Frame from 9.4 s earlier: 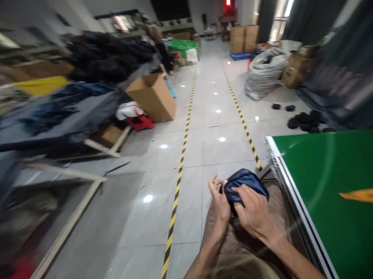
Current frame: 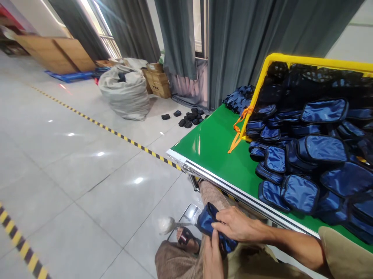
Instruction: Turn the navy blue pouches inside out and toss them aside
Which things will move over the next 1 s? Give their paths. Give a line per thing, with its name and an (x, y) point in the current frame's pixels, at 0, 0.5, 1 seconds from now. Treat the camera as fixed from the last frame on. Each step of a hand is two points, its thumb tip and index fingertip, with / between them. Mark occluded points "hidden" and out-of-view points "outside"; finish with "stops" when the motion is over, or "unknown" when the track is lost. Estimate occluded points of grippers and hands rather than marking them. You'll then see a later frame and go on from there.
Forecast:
navy blue pouch: (213, 226) (208, 221) (205, 221)
left hand: (218, 244)/(215, 233) (204, 224)/(208, 224) (194, 218)/(203, 220)
right hand: (213, 224)/(222, 229) (211, 226)/(211, 222) (213, 222)/(211, 222)

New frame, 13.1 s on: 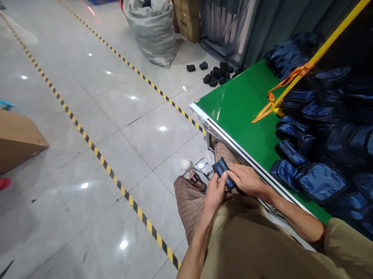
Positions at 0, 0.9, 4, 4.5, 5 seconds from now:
navy blue pouch: (224, 174) (178, 170) (184, 167) stops
left hand: (227, 171)/(226, 179) (168, 183)/(161, 181) (174, 158)/(178, 167) unknown
right hand: (228, 172)/(230, 178) (175, 182)/(177, 181) (188, 147)/(196, 157) unknown

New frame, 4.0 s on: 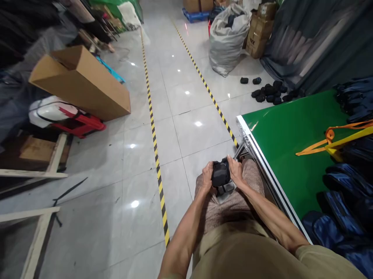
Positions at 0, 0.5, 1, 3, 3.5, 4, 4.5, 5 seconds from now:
navy blue pouch: (220, 173) (221, 173) (222, 174) (251, 221) (245, 217) (255, 182) hidden hidden

